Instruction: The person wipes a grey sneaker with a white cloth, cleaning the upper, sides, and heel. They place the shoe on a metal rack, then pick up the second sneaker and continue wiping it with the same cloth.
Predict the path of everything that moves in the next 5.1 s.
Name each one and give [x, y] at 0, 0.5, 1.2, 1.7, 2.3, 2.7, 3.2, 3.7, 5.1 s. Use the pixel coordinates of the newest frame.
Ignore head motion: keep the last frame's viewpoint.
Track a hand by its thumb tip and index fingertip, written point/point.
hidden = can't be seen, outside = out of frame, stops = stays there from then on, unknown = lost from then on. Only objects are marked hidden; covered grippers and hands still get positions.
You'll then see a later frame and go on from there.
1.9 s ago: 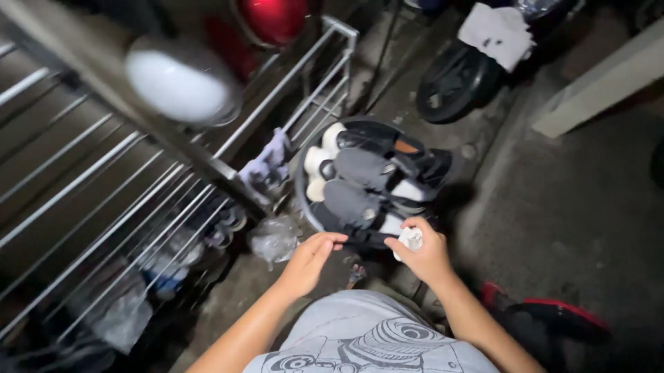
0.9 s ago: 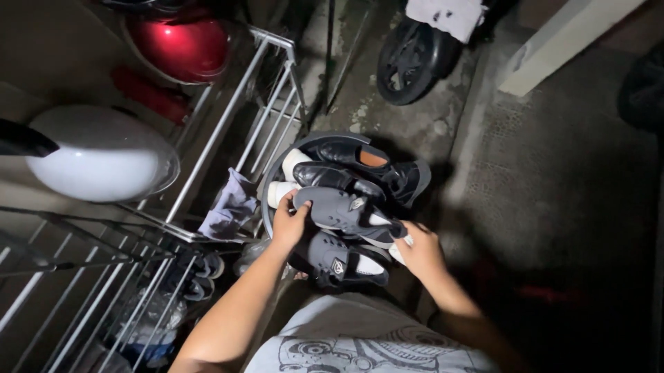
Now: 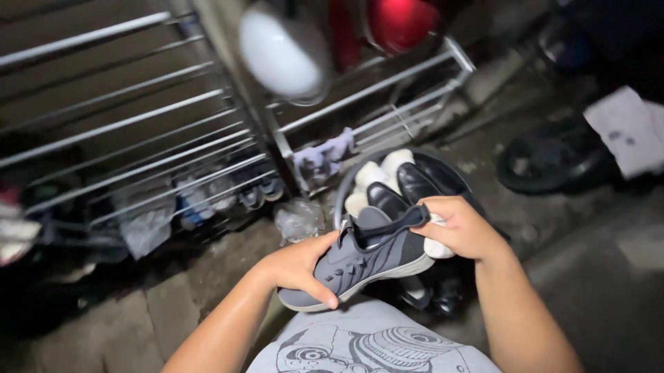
grey sneaker: [361, 259] [221, 311] outside [113, 324] [127, 299] [131, 297] [147, 299] [129, 280] [151, 253]
white cloth: [437, 240] [294, 256] [151, 300] [169, 252] [177, 229] [142, 228] [116, 254] [138, 260] [116, 325]
left hand: [335, 304]/[355, 242] [214, 325]/[229, 287] outside/[104, 365] [109, 340]/[132, 320] [121, 310]/[144, 298] [126, 313]/[138, 292] [131, 293]/[152, 293] [117, 285]/[144, 275] [129, 276]/[160, 266]
right hand: [410, 226]/[408, 229] [270, 249]/[266, 237] [122, 296]/[138, 298] [137, 236]/[144, 216] [169, 238]/[165, 214] [126, 229]/[125, 211] [105, 266]/[100, 237] [129, 277]/[123, 222] [121, 351]/[100, 336]

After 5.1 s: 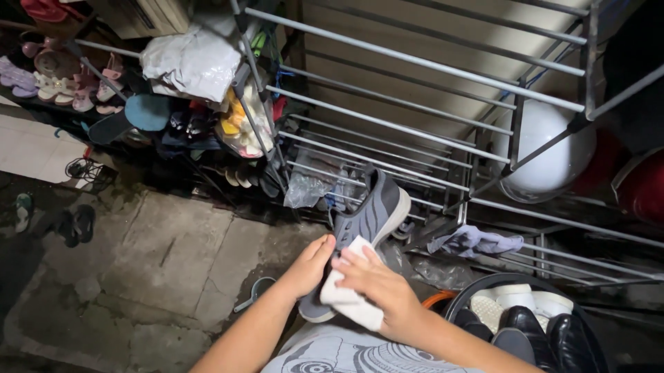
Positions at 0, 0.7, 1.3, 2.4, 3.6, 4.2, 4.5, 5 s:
grey sneaker: [358, 233] [349, 241] [350, 255] [354, 265] [359, 224] stops
white cloth: [351, 287] [360, 266] [392, 229] [401, 239] [379, 237] [394, 246] [378, 243] [389, 269]
left hand: [332, 237]/[341, 242] [335, 241]/[338, 254] [330, 244]/[343, 243] [349, 247]/[345, 263] [346, 218]/[353, 223] [345, 218]/[348, 223] [346, 218]/[350, 221] [344, 219]/[342, 200]
right hand: [341, 309]/[337, 286] [343, 278]/[356, 245] [379, 234]/[384, 218] [386, 248]/[396, 230] [367, 244]/[369, 227] [382, 259]/[390, 222] [361, 253]/[371, 227] [380, 271]/[372, 254]

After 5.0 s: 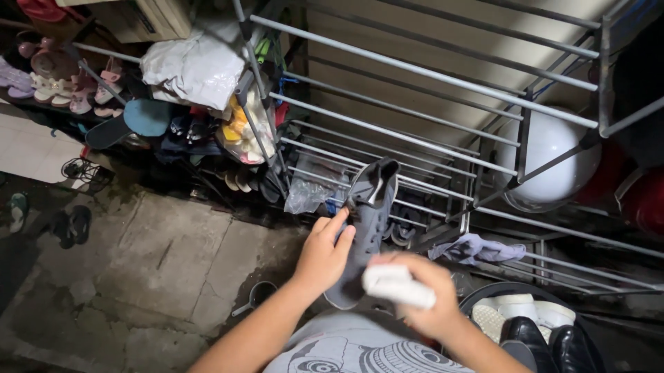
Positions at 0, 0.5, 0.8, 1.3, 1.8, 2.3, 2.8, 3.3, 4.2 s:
grey sneaker: [365, 230] [378, 237] [383, 244] [370, 241] [343, 233] [320, 242] [302, 246] [290, 243] [341, 245]
white cloth: [397, 286] [403, 262] [435, 261] [414, 255] [366, 325] [331, 284] [305, 285] [263, 325] [339, 303]
left hand: [349, 230]/[346, 210] [357, 243]/[355, 209] [346, 236]/[377, 241] [331, 249]/[383, 256] [304, 250]/[352, 244] [287, 263]/[334, 250] [266, 264]/[315, 255] [246, 262]/[299, 259] [297, 261]/[350, 258]
right hand: [387, 288]/[380, 270] [398, 266]/[397, 252] [427, 256]/[432, 248] [401, 256]/[413, 243] [362, 342]/[356, 321] [321, 295]/[331, 274] [300, 289]/[295, 279] [250, 349]/[261, 324] [328, 332]/[325, 302]

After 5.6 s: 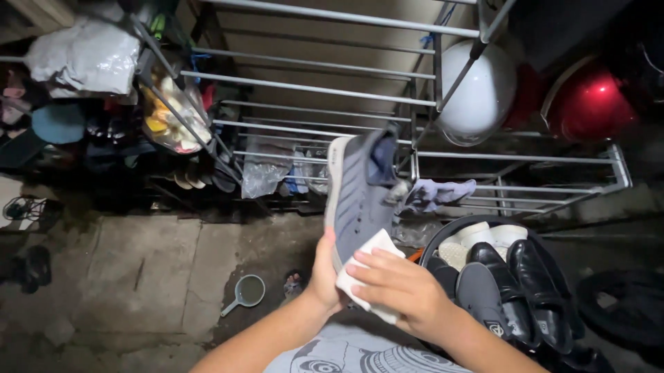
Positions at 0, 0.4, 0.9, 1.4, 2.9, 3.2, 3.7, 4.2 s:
grey sneaker: [363, 207] [366, 220] [365, 228] [359, 227] [355, 209] [350, 211] [360, 214] [362, 207]
white cloth: [369, 275] [394, 267] [399, 292] [386, 299] [378, 242] [371, 258] [403, 248] [402, 272]
left hand: [327, 228]/[367, 221] [328, 240]/[372, 227] [321, 253]/[366, 238] [320, 252]/[362, 241] [333, 241]/[370, 224] [328, 245]/[372, 234] [332, 247]/[367, 224] [321, 235]/[365, 218]
right hand: [368, 311]/[353, 291] [406, 306]/[379, 283] [403, 328]/[383, 318] [394, 334]/[368, 327] [382, 268]/[364, 247] [380, 270]/[353, 261] [404, 272]/[387, 255] [414, 297]/[383, 283]

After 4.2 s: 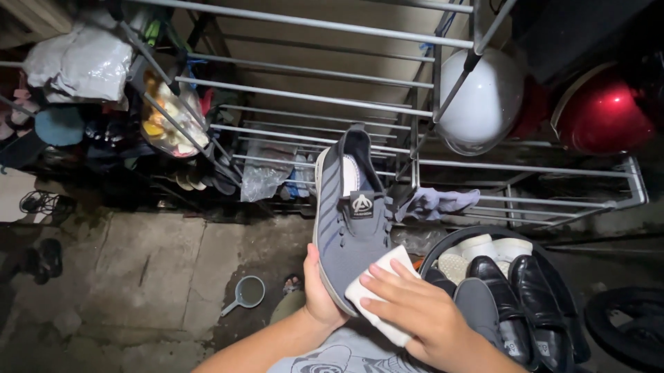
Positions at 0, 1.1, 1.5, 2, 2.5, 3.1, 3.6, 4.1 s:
grey sneaker: [353, 220] [336, 210] [334, 204] [339, 213] [345, 216] [331, 216] [305, 229] [278, 255]
white cloth: [384, 293] [409, 294] [378, 285] [380, 295] [415, 283] [382, 255] [330, 242] [290, 254]
left hand: [310, 246]/[356, 231] [303, 234]/[360, 225] [307, 234]/[347, 219] [312, 245]/[355, 229] [330, 256]/[356, 240] [372, 282]/[357, 240] [310, 256]/[302, 259] [249, 287]/[265, 214]
right hand: [395, 321]/[364, 304] [404, 295]/[405, 269] [407, 339]/[372, 305] [385, 324]/[371, 315] [422, 303]/[406, 288] [380, 245]/[370, 247] [337, 229]/[324, 239] [282, 236]/[286, 254]

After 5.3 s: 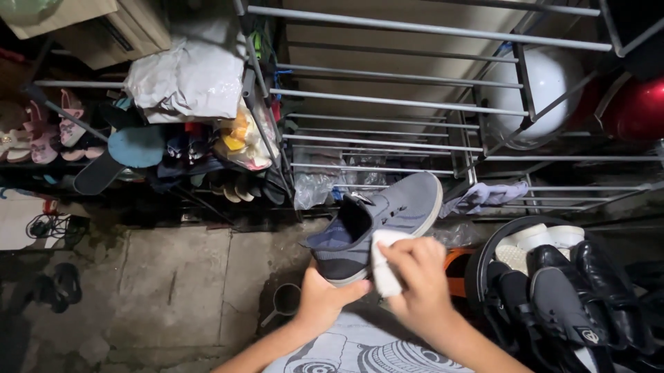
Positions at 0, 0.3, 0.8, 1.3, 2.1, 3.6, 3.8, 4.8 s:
white cloth: [387, 262] [405, 266] [404, 241] [357, 291] [388, 268] [433, 255] [430, 233] [433, 226]
right hand: [383, 275]/[382, 249] [399, 273]/[399, 252] [396, 252]/[384, 229] [359, 313]/[339, 293] [370, 284]/[363, 263] [428, 269]/[423, 242] [438, 251]/[417, 219] [439, 236]/[425, 212]

